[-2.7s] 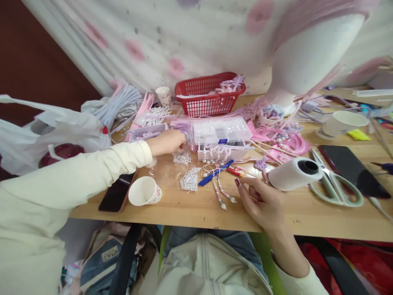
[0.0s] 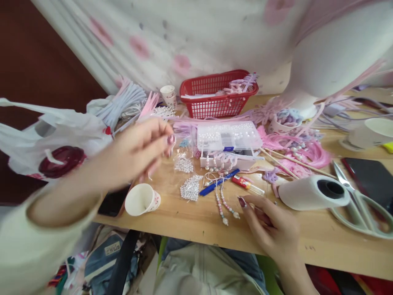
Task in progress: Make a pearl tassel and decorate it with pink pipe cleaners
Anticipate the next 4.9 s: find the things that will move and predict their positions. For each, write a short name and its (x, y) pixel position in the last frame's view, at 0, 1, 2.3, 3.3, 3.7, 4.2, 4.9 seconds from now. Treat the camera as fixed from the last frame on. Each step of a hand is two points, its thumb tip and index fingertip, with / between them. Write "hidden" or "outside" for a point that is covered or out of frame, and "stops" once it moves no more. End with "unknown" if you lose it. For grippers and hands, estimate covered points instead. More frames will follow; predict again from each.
white cord with pearl end: (242, 199) (249, 201) (255, 199) (231, 206) (247, 221) (262, 243) (245, 241)
left hand: (173, 143)/(176, 149) (226, 195)/(223, 199) (229, 212)/(226, 205) (193, 195)/(187, 199) (207, 213)/(199, 216) (238, 236)/(236, 234) (228, 256)/(222, 242)
right hand: (246, 203)/(240, 204) (234, 212)/(231, 215) (233, 211)/(226, 214) (281, 219)/(277, 223) (290, 233)/(281, 222) (246, 239)/(235, 241) (255, 250)/(246, 247)

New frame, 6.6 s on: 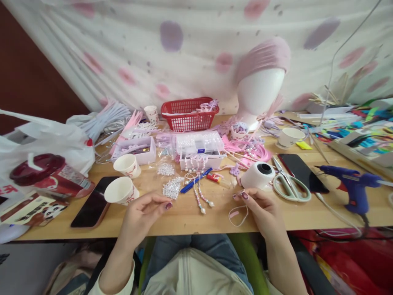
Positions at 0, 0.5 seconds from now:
left hand: (169, 201)/(167, 204) (183, 201)/(189, 209)
right hand: (242, 194)/(240, 197) (262, 189)/(257, 189)

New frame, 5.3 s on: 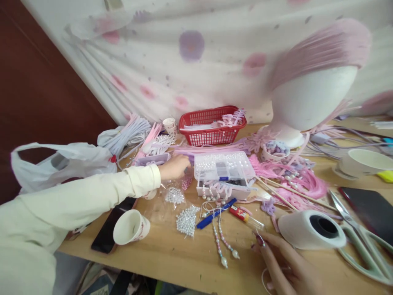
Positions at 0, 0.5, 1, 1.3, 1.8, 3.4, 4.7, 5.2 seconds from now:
left hand: (192, 174)/(194, 167) (187, 180)/(187, 174) unknown

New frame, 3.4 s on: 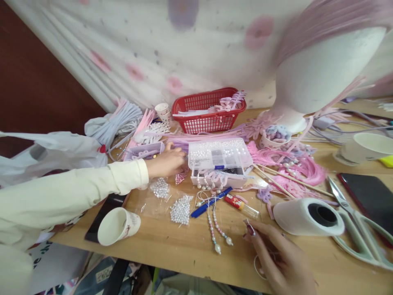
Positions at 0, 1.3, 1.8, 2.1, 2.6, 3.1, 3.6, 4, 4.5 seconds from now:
white cord with pearl end: (255, 258) hidden (255, 256) (238, 237) (219, 222) (221, 222) (222, 224) (226, 232) (228, 235)

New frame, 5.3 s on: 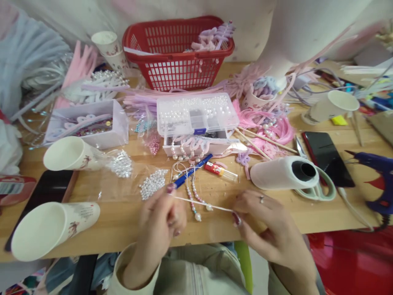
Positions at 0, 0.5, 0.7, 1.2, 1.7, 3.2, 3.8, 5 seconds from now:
white cord with pearl end: (206, 205) (189, 193) (208, 193) (215, 205) (222, 214) (215, 232) (217, 231) (211, 218)
left hand: (179, 183)/(170, 218) (132, 182)/(129, 215) (168, 196)/(165, 233) (199, 225)/(189, 262) (184, 200)/(195, 210) (186, 194)/(203, 191) (196, 205)/(214, 200) (187, 199)/(193, 203)
right hand: (237, 214)/(236, 221) (250, 201)/(243, 197) (248, 209)/(242, 199) (201, 241)/(203, 243) (215, 230)/(214, 237) (200, 225)/(198, 233) (202, 223)/(199, 230) (202, 216)/(191, 210)

